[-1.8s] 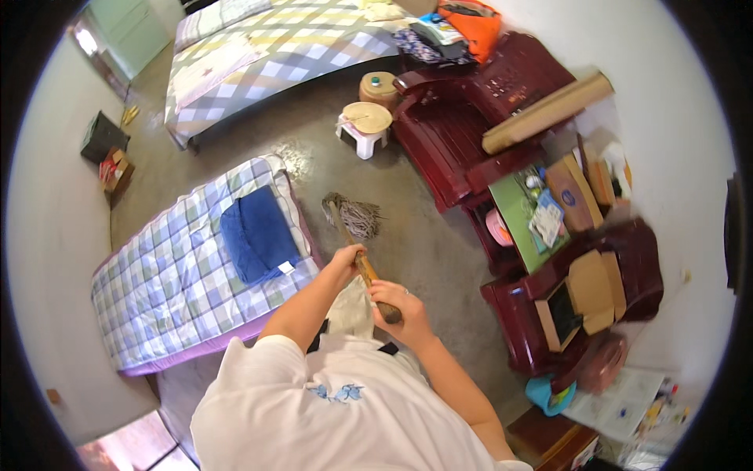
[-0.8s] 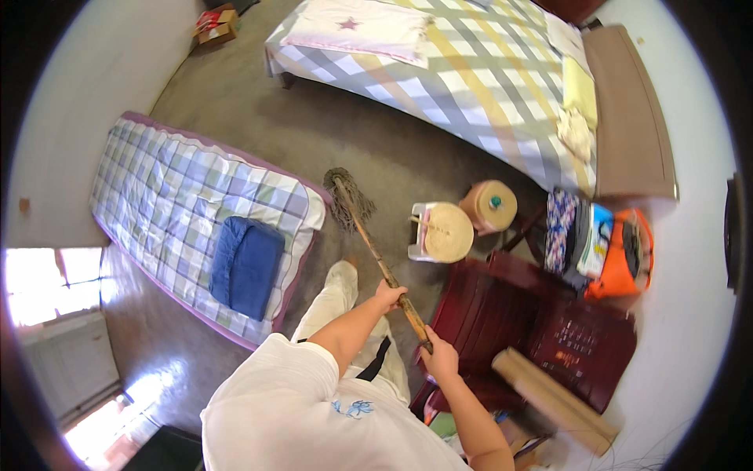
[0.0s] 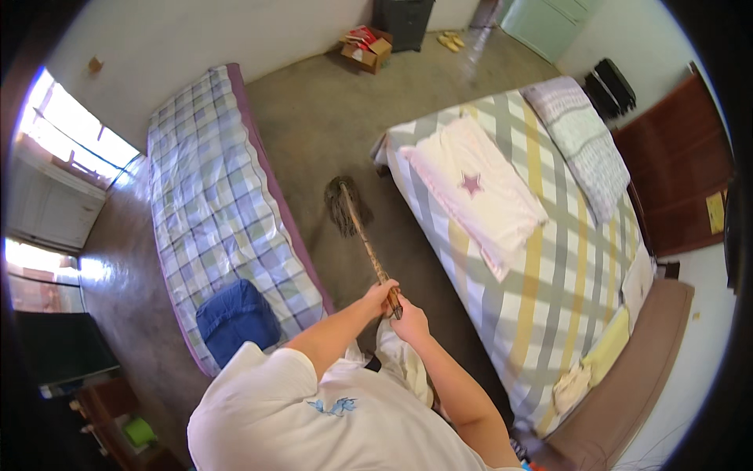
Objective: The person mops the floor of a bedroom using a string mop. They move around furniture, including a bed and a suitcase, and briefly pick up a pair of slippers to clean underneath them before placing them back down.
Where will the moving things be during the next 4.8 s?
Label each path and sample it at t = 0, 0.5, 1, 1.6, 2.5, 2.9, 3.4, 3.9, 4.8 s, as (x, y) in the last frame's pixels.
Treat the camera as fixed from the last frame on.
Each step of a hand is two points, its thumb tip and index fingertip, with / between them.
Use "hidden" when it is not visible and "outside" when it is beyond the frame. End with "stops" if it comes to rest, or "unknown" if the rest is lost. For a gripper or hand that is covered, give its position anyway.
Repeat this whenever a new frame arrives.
string mop with wooden handle: (364, 239) (346, 151) (339, 65) (367, 28) (460, 22) (493, 17) (521, 12) (537, 21) (543, 32)
left hand: (396, 281)/(395, 285) (372, 193)/(369, 195) (360, 90)/(357, 92) (374, 52)/(373, 55) (453, 37)/(449, 39) (489, 31)/(485, 32) (527, 31)/(526, 31) (536, 37)/(538, 36) (540, 41)/(540, 42)
right hand: (394, 319)/(398, 294) (366, 205)/(372, 190) (349, 76)/(350, 70) (400, 11)/(399, 9) (480, 10)/(478, 11) (511, 6)/(509, 7) (546, 9)/(545, 9) (557, 22)/(557, 23) (557, 37)/(556, 38)

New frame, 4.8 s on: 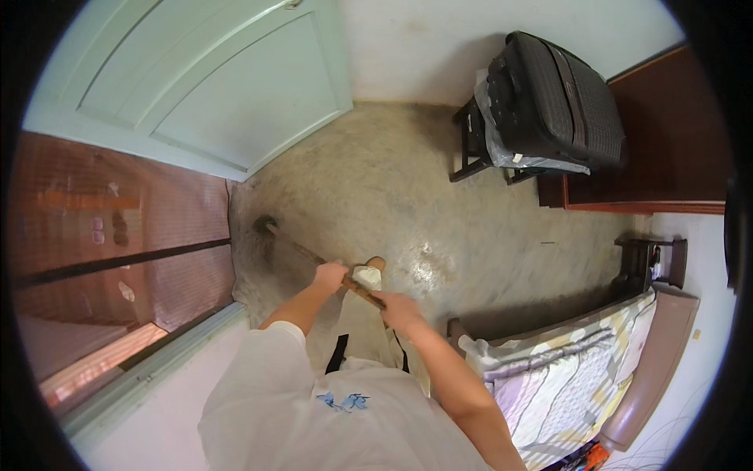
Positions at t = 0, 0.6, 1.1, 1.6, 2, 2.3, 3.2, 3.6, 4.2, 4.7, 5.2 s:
string mop with wooden handle: (312, 256) (420, 207) (428, 227) (338, 307) (360, 313) (461, 296) (484, 331) (494, 275) (494, 241) (465, 287) (488, 254)
left hand: (342, 282)/(344, 277) (423, 260)/(426, 261) (428, 281)/(433, 279) (360, 325)/(362, 317) (386, 315)/(384, 306) (461, 312)/(461, 304) (444, 360)/(443, 360) (458, 297)/(457, 298) (467, 260)/(469, 260) (425, 350)/(425, 349) (459, 281)/(460, 281)
right hand: (386, 312)/(375, 291) (435, 327)/(447, 303) (444, 364)/(454, 341) (403, 392)/(403, 376) (450, 363)/(461, 356) (531, 368)/(541, 363) (429, 425)/(446, 417) (452, 366)/(467, 357) (459, 318)/(473, 310) (414, 410)/(426, 403) (451, 341)/(464, 332)

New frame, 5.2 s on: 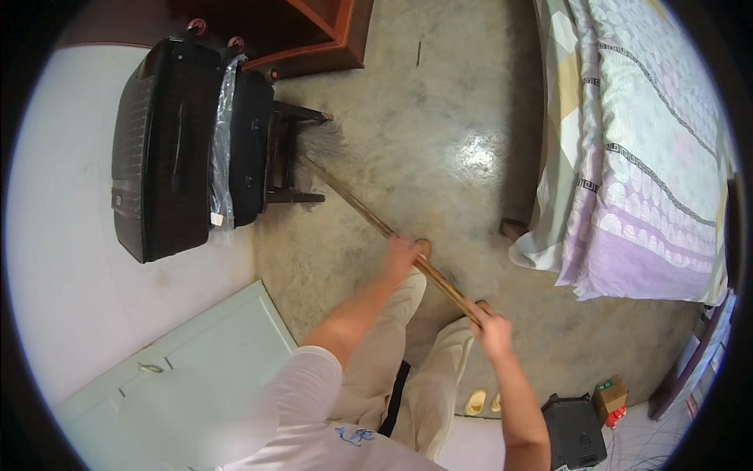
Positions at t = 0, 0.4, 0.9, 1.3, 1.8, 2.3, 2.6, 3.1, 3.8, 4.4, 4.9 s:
string mop with wooden handle: (372, 219) (380, 224) (456, 220) (406, 135) (335, 79) (296, 55) (309, 48) (442, 73) outside outside outside
left hand: (412, 258)/(414, 254) (418, 259)/(418, 253) (513, 310)/(513, 311) (464, 195)/(470, 194) (372, 120)/(379, 116) (324, 94)/(330, 91) (341, 86)/(344, 87) (502, 158)/(504, 162) (457, 48)/(472, 46) outside outside
right hand: (472, 324)/(469, 301) (475, 316)/(473, 297) (539, 422)/(549, 400) (523, 325)/(520, 289) (442, 162)/(422, 132) (369, 94)/(355, 76) (394, 82)/(380, 62) (629, 224)/(625, 186) (486, 77)/(497, 45) outside outside

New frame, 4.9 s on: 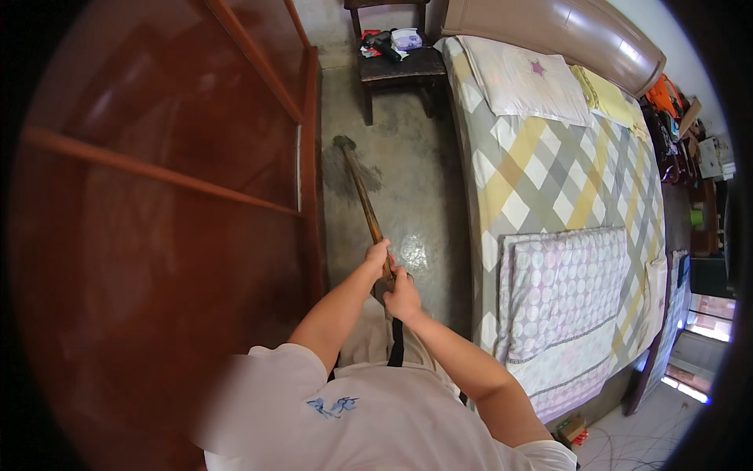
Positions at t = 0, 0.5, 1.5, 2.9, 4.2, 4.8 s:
string mop with wooden handle: (366, 205) (359, 142) (379, 171) (414, 141) (447, 403) (447, 313)
left hand: (388, 240)/(389, 249) (374, 173)/(375, 182) (381, 215)/(387, 209) (397, 168)/(404, 167) (399, 421)/(403, 422) (417, 336)/(421, 334)
right hand: (387, 293)/(395, 270) (367, 211)/(379, 187) (386, 259)/(394, 245) (398, 201)/(406, 199) outside (432, 419)/(445, 405)

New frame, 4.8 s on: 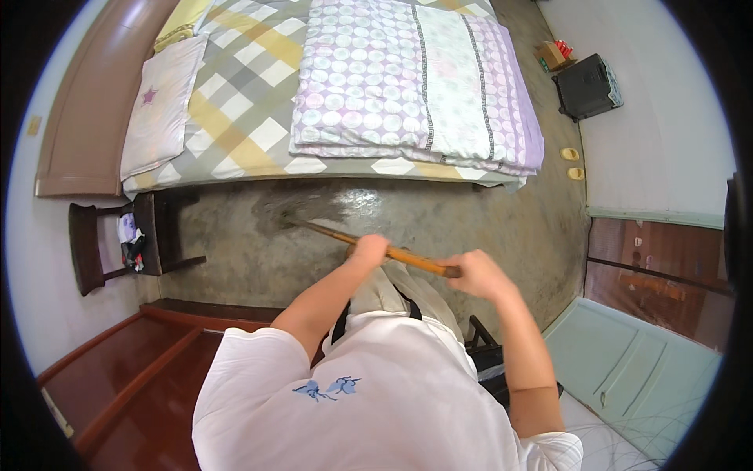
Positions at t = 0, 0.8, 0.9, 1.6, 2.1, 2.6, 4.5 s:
string mop with wooden handle: (346, 238) (455, 237) (484, 240) (460, 262) (464, 267) (567, 264) (602, 263)
left hand: (382, 256)/(382, 251) (456, 247)/(456, 240) (488, 253)/(488, 245) (476, 269)/(476, 266) (472, 266)/(470, 264) (583, 282)/(582, 277) (608, 284)/(607, 282)
right hand: (452, 280)/(439, 262) (547, 255)/(545, 245) (571, 264)/(568, 254) (545, 288)/(536, 282) (539, 277)/(528, 271) (629, 297)/(626, 287) (644, 300)/(643, 291)

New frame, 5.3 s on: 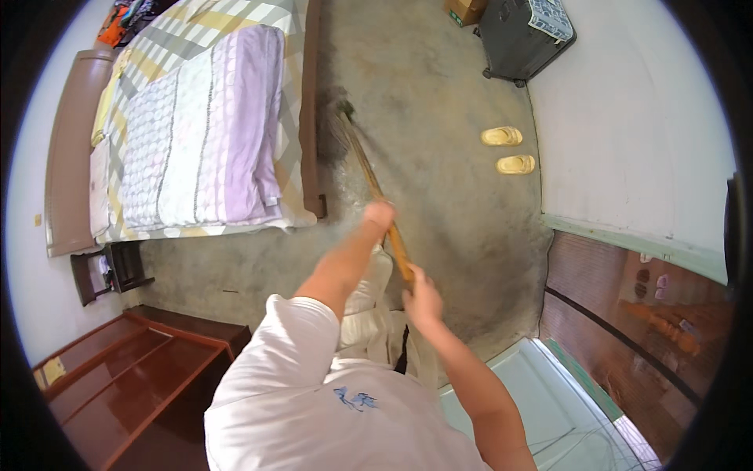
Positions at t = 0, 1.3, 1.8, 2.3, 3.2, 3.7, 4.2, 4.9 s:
string mop with wooden handle: (372, 183) (465, 318) (440, 185) (431, 143) (416, 337) (426, 303) (462, 167) outside
left hand: (383, 217)/(385, 216) (450, 375)/(454, 375) (429, 239)/(432, 240) (411, 180)/(415, 180) (354, 309)/(351, 312) (364, 268)/(369, 274) (427, 120)/(438, 127) outside
right hand: (408, 293)/(413, 263) (454, 449)/(470, 428) (429, 313)/(445, 281) (411, 239)/(428, 216) (310, 310)/(326, 332) (330, 269)/(335, 292) (411, 96)/(425, 106) (443, 1)/(449, 1)

